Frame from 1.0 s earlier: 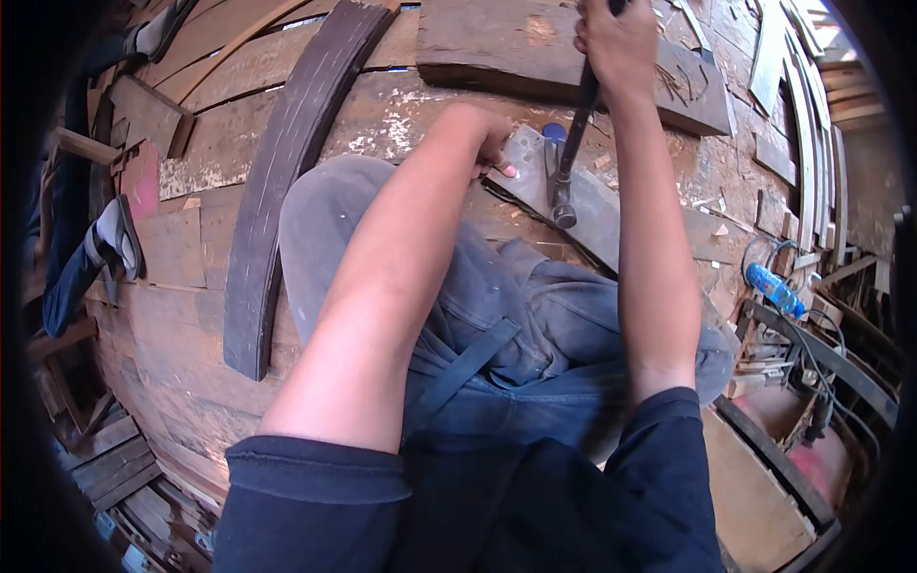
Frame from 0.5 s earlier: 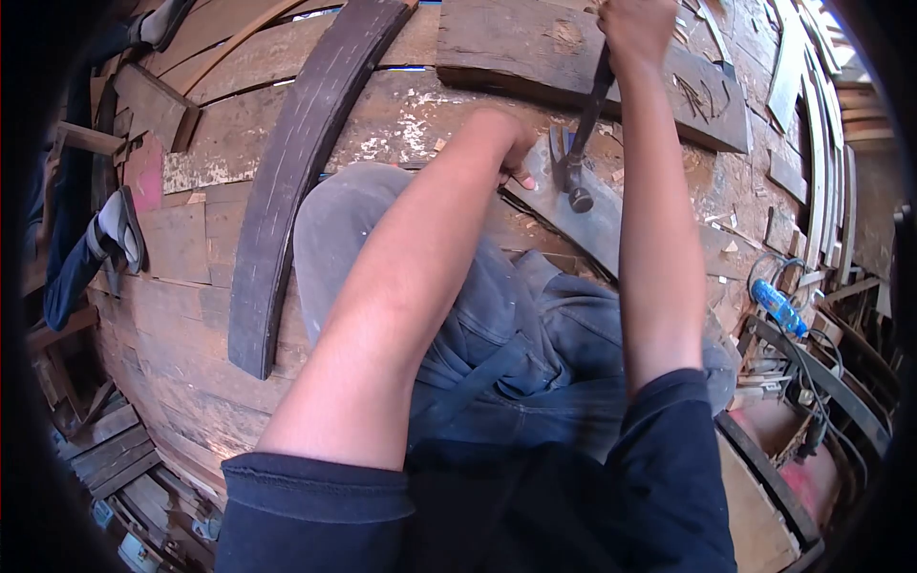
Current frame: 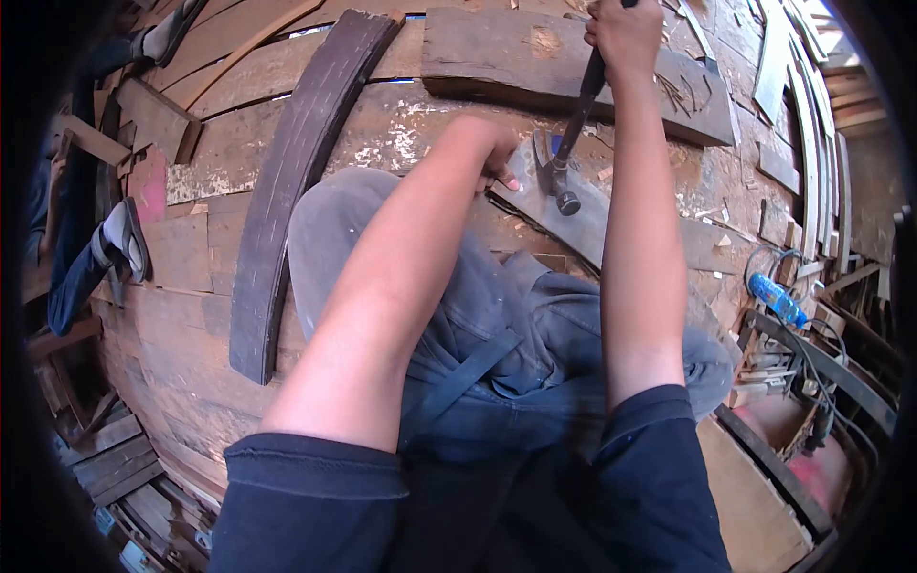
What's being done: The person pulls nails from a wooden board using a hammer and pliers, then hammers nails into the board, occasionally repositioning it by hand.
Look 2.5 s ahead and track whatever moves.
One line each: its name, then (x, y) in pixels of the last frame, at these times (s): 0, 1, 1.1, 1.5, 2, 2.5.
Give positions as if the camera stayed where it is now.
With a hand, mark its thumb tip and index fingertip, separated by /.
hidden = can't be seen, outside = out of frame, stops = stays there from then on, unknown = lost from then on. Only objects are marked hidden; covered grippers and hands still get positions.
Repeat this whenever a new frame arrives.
claw hammer with black handle: (585, 105) (644, 166) (655, 183) (658, 225) (638, 247) (639, 232)
left hand: (517, 191)/(485, 183) (509, 187)/(498, 154) (514, 167)/(517, 140) (539, 150)/(544, 144) (538, 154)/(539, 145) (539, 152)/(535, 143)
right hand: outside (729, 112)/(719, 124) (744, 151)/(736, 158) (764, 236)/(754, 234) (652, 296)/(659, 289) (646, 251)/(651, 233)

